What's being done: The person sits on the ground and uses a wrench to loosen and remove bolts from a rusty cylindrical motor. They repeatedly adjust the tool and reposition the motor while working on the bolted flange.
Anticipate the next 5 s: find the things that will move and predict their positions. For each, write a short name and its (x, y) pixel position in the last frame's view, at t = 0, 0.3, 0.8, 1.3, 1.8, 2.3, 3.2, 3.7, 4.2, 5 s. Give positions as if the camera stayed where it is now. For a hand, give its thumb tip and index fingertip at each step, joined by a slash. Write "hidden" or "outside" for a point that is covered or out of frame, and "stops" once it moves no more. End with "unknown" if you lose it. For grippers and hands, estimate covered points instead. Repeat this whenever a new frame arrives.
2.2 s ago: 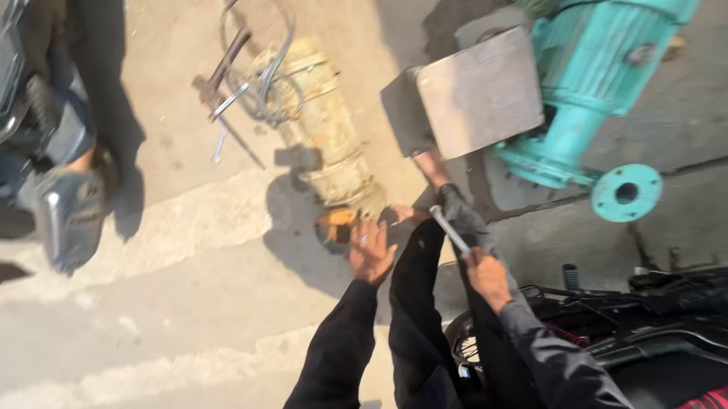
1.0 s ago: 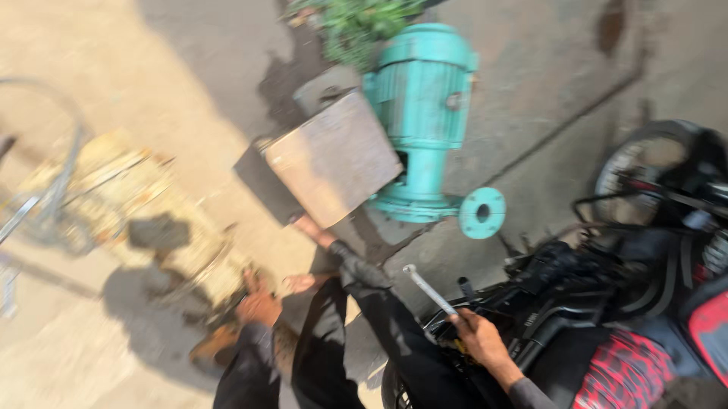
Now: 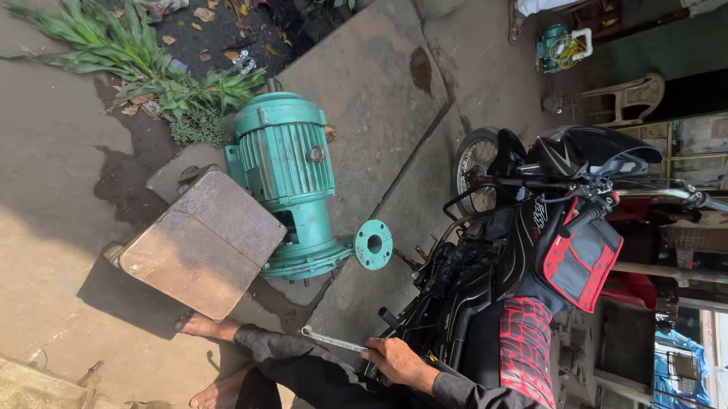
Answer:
silver ring wrench: (341, 344) (345, 341) (233, 346) (21, 358) (132, 402) (182, 372) outside outside outside outside
rusty cylindrical pump motor with cable: (45, 392) (37, 392) outside outside outside outside (19, 390) outside outside outside
left hand: (168, 364)/(134, 352) (145, 375)/(119, 366) outside outside/(101, 406) outside outside outside outside outside outside
right hand: (364, 352)/(367, 347) (367, 352)/(369, 348) (272, 347)/(270, 360) (64, 361)/(74, 367) (164, 400)/(173, 395) (210, 378)/(222, 382) outside outside outside outside

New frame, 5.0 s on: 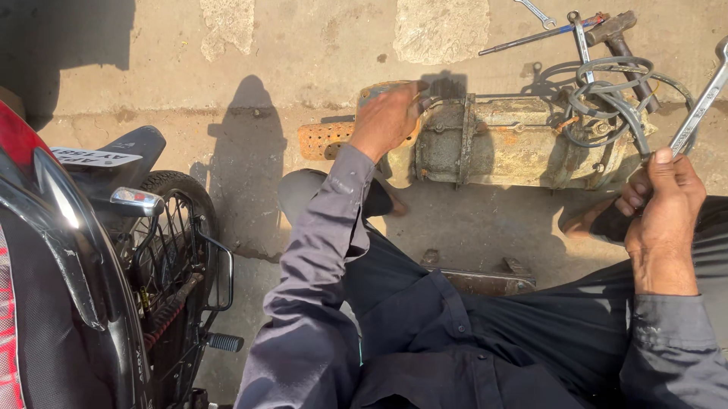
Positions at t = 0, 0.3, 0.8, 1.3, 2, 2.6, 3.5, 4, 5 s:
silver ring wrench: (696, 114) (663, 143) (530, 167) (542, 225) (593, 217) (627, 245) (629, 248) (617, 246) (612, 246)
left hand: (428, 104)/(424, 88) (309, 212)/(284, 225) (323, 285)/(316, 312) (432, 214)/(427, 223) (532, 197)/(525, 196) (583, 173)/(585, 184) (580, 168)/(575, 178) (576, 168)/(573, 183) (574, 182)/(569, 184)
right hand: (665, 151)/(652, 172) (626, 158)/(610, 185) (541, 183)/(525, 209) (537, 236)/(530, 234) (591, 233)/(594, 232) (611, 272)/(610, 262) (618, 268)/(618, 260) (610, 267)/(607, 258) (606, 268)/(603, 260)

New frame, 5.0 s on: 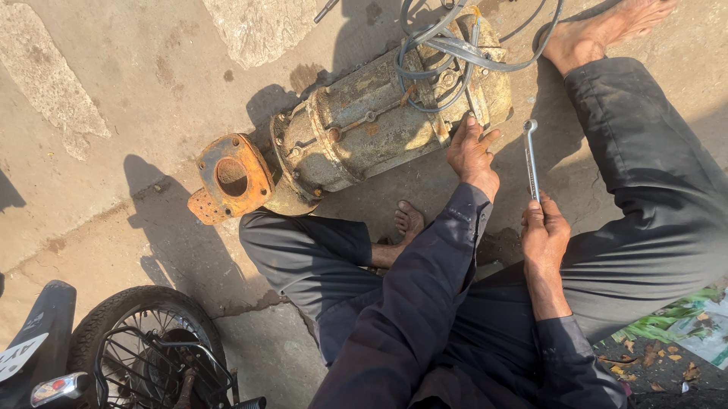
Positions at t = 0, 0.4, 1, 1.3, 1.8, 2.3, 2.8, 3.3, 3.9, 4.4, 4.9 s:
silver ring wrench: (532, 174) (523, 177) (474, 168) (471, 148) (482, 155) (466, 115) (443, 40) (437, 51) (430, 63) (504, 170) (481, 205)
left hand: (471, 121)/(472, 118) (471, 119)/(476, 117) (468, 133)/(467, 121) (471, 140)/(467, 116) (483, 145)/(471, 114) (461, 117)/(482, 110) (450, 142)/(466, 131) (344, 195)/(353, 177) (381, 197)/(393, 177) (431, 179)/(444, 163) (461, 158)/(479, 161)
right hand: (533, 203)/(531, 190) (526, 206)/(532, 193) (473, 179)/(474, 167) (462, 167)/(459, 156) (483, 181)/(483, 173) (444, 124)/(464, 112) (407, 22)/(434, 7) unknown

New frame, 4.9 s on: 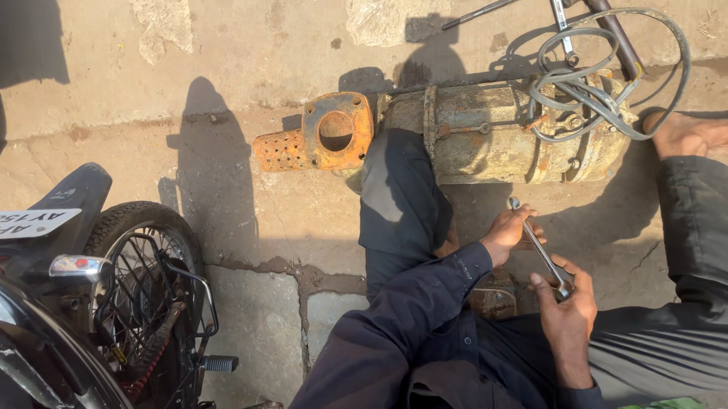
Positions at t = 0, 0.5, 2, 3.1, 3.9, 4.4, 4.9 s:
silver ring wrench: (540, 250) (552, 207) (553, 204) (568, 207) (545, 228) (550, 209) (554, 205)
left hand: (531, 202)/(542, 212) (568, 189)/(557, 169) (563, 201)/(557, 169) (566, 173)/(563, 176) (549, 181)/(555, 173) (556, 188)/(552, 163) (566, 200)/(556, 160)
right hand: (536, 273)/(556, 258) (549, 221)/(551, 219) (544, 213)/(553, 206) (567, 223)/(576, 205) (528, 267)/(544, 242) (543, 237)/(541, 228) (547, 235)/(551, 224)

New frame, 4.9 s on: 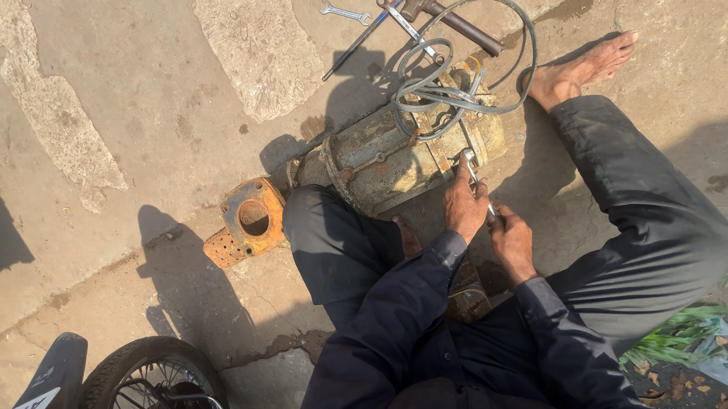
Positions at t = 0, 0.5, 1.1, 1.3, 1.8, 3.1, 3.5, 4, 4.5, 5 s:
silver ring wrench: (481, 190) (495, 184) (448, 96) (452, 103) (432, 124) (467, 195) (472, 195) (489, 201) (453, 112) (429, 99)
left hand: (486, 182)/(461, 152) (464, 160)/(473, 159) (457, 148)/(476, 150) (458, 149)/(479, 147) (441, 154)/(460, 151) (475, 182)/(451, 155) (484, 185)/(454, 154) (479, 175)/(461, 149) (458, 157)/(478, 155) (445, 138)/(456, 139)
right hand: (490, 218)/(490, 204) (503, 205)/(499, 186) (416, 61)/(428, 47) (411, 67)/(432, 69) (410, 117)/(427, 120) (474, 214)/(469, 205) (482, 211)/(469, 204) (496, 228)/(504, 211) (427, 94)/(455, 86) (415, 79)/(430, 72)

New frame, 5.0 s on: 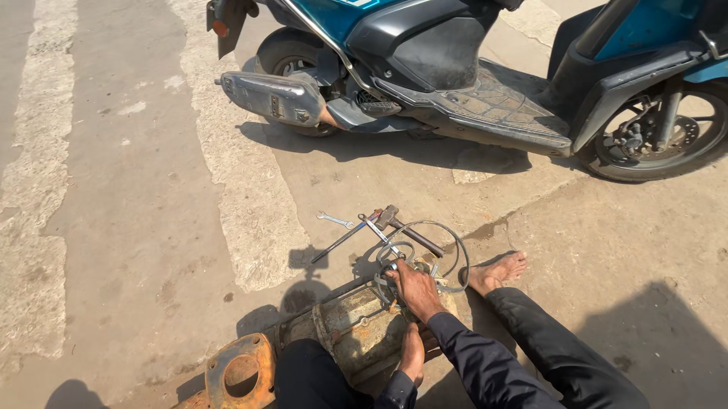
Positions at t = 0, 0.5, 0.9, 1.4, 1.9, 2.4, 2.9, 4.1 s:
silver ring wrench: (400, 284) (425, 369) (440, 372) (443, 365) (442, 367) (453, 371) (411, 287) outside
left hand: (411, 317)/(419, 321) (417, 329)/(426, 331) (434, 340)/(437, 331) (442, 348)/(426, 323) (440, 356)/(425, 330) (433, 339)/(430, 329) (420, 328)/(435, 326) (407, 351)/(427, 360)
right hand: (390, 270)/(400, 266) (423, 375)/(424, 370) (447, 386)/(454, 393) (445, 383)/(447, 375) (443, 383)/(443, 375) (457, 403)/(461, 379) (394, 258)/(407, 265) (406, 408)/(408, 408)

